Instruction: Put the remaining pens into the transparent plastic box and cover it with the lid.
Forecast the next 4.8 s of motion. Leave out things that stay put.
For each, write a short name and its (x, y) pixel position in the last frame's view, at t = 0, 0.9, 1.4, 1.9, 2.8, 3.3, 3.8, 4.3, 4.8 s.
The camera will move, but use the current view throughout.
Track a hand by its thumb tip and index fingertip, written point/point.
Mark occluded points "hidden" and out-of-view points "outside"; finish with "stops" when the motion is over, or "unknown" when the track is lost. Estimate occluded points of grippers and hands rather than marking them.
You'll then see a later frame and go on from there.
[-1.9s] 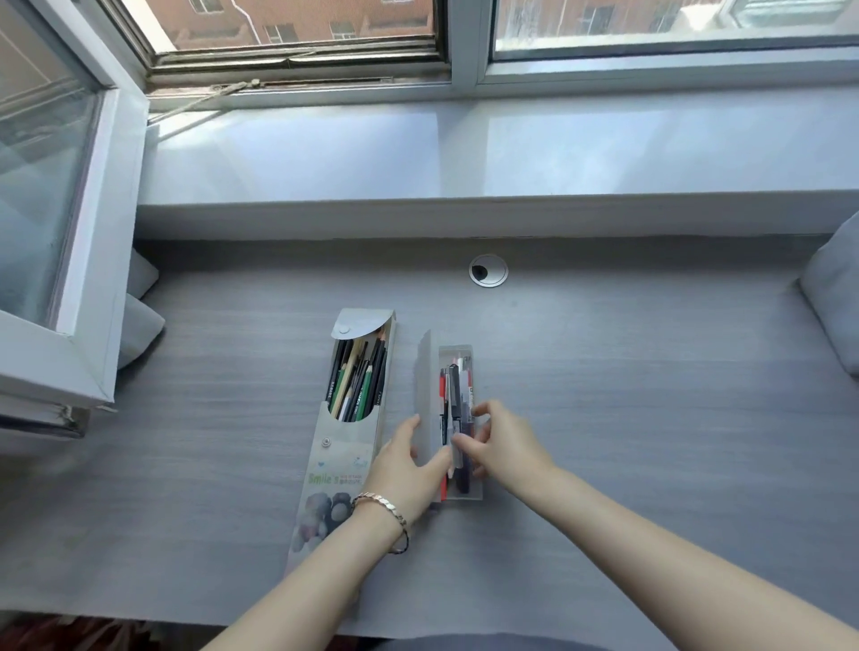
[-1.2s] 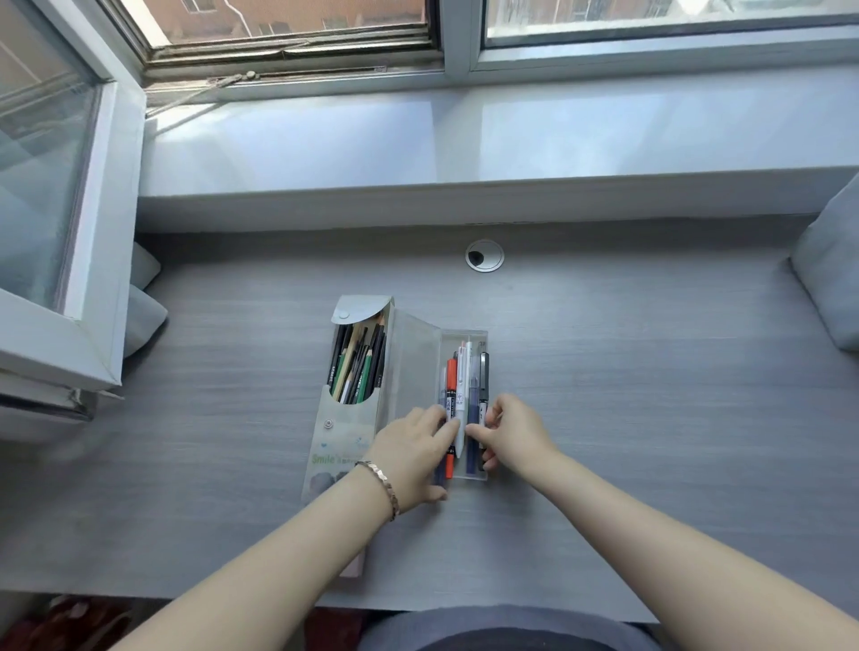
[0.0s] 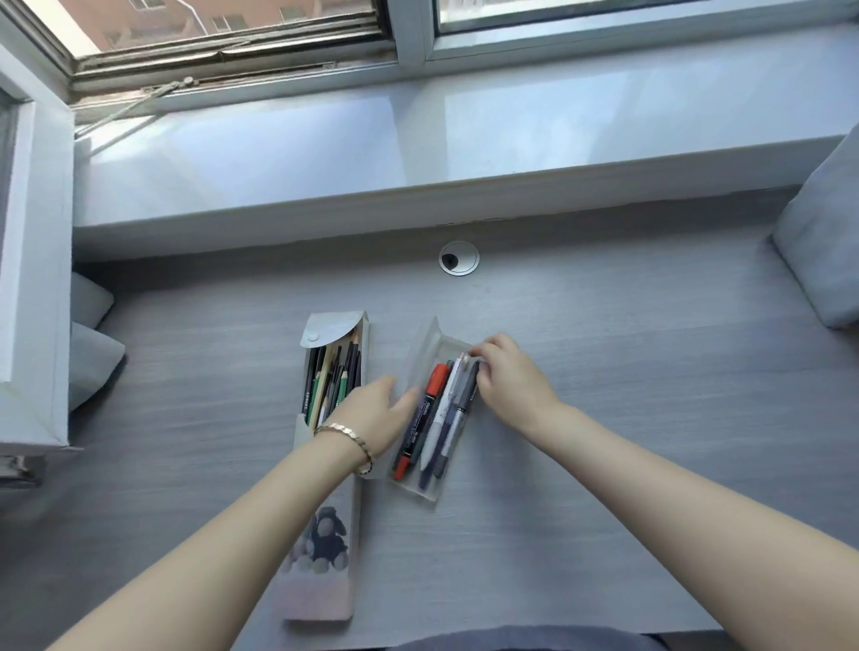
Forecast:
black and grey pen: (458, 413) (494, 445) (493, 449) (495, 451) (493, 450) (493, 452) (487, 446) (490, 438) hidden
transparent plastic box with lid: (435, 419) (467, 444) (466, 444) (468, 447) (467, 446) (469, 446) (467, 444) (468, 444) (477, 423)
left hand: (419, 382)/(405, 407) (431, 431)/(435, 423) (430, 433)/(431, 442) (432, 435)/(434, 440) (432, 432)/(437, 439) (434, 432)/(433, 448) (433, 430)/(432, 444) (433, 426)/(431, 437) (514, 456)/(481, 416)
right hand: (483, 364)/(470, 355) (461, 407)/(463, 370) (462, 439)/(461, 385) (476, 389)/(451, 381) (504, 378)/(484, 384) (487, 444)/(510, 457) (465, 471)/(501, 455) (461, 492)/(495, 454) (503, 408)/(496, 420)

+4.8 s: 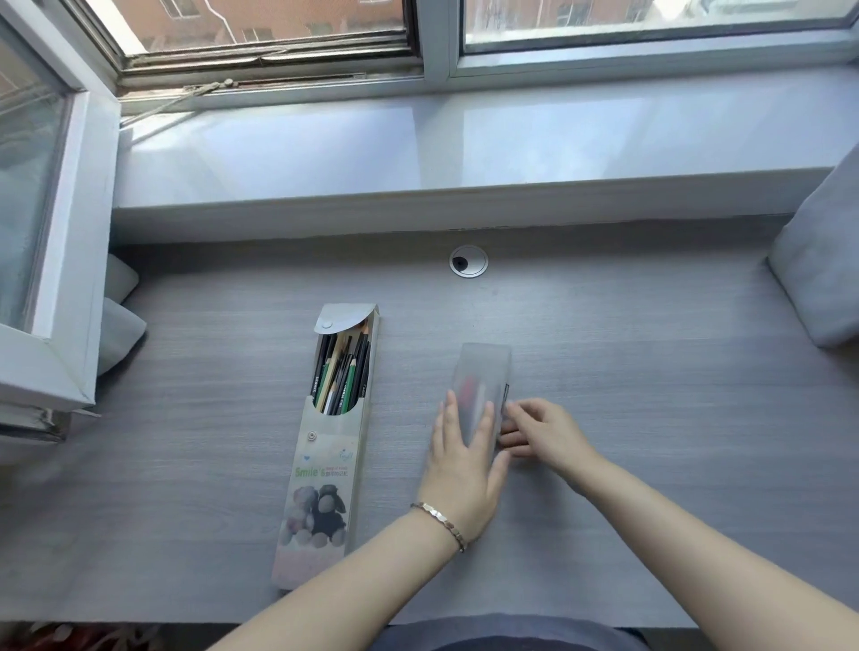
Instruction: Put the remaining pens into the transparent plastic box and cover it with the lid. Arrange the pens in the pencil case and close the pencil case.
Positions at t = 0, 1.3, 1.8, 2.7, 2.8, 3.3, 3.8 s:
transparent plastic box with lid: (478, 413) (475, 414) (474, 410) (473, 378) stops
printed pencil case with snap flap: (326, 443) (326, 443) (326, 443) (333, 444) (335, 445) (415, 451) (424, 479)
left hand: (512, 444)/(482, 409) (516, 497)/(474, 418) (506, 467)/(476, 418) (366, 428)/(311, 406) (371, 432)/(323, 404) (433, 489)/(426, 399) (452, 513)/(456, 428)
right hand: (503, 402)/(496, 413) (498, 404)/(495, 414) (491, 402)/(496, 408) (433, 380)/(487, 325) (444, 371)/(478, 312) (565, 340)/(550, 376) (587, 423)/(554, 420)

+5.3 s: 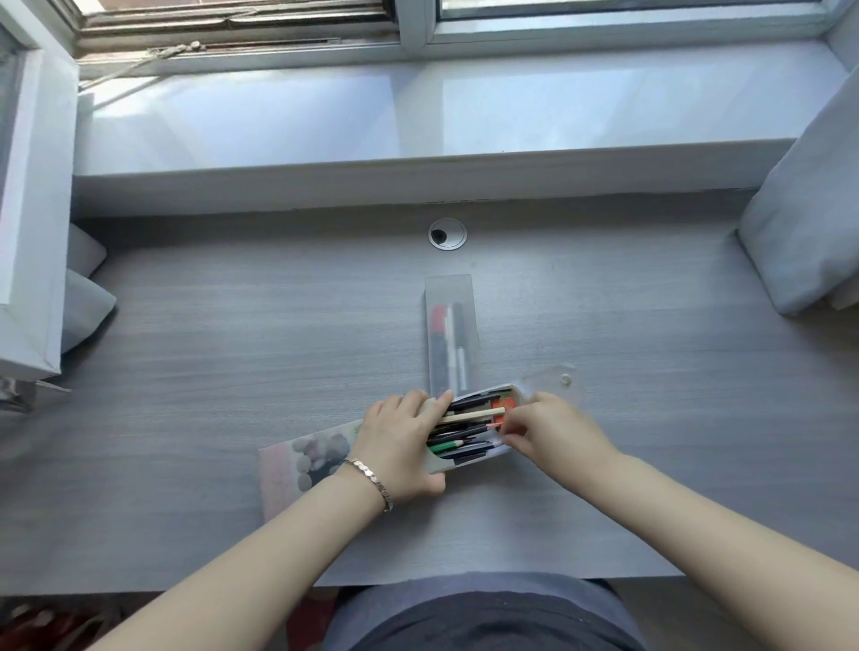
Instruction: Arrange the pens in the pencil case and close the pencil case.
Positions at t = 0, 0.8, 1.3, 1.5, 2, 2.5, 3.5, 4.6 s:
printed pencil case with snap flap: (400, 447) (412, 448) (408, 444) (408, 442) (405, 442) (406, 440) (410, 426) (412, 387)
left hand: (445, 470)/(452, 384) (460, 470)/(435, 372) (452, 466)/(435, 381) (451, 467)/(436, 380) (452, 466)/(437, 377) (451, 461)/(436, 376) (479, 435)/(435, 332) (339, 322)/(330, 364)
right hand: (501, 429)/(496, 427) (510, 389)/(503, 380) (524, 379)/(509, 360) (520, 385)/(507, 364) (511, 391)/(494, 374) (503, 395)/(495, 366) (494, 344)/(475, 365) (499, 387)/(503, 375)

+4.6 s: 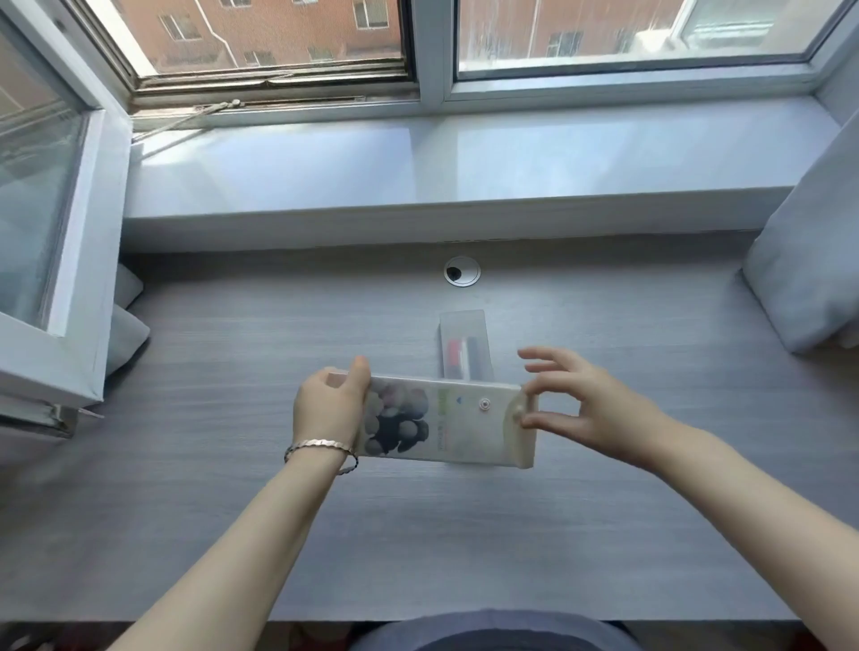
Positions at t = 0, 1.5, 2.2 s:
printed pencil case with snap flap: (432, 420) (448, 427) (402, 387)
left hand: (362, 356)/(353, 396) (411, 383)/(390, 365) (414, 383)/(388, 382)
right hand: (515, 421)/(519, 410) (502, 443)/(498, 419) (487, 373)/(496, 357)

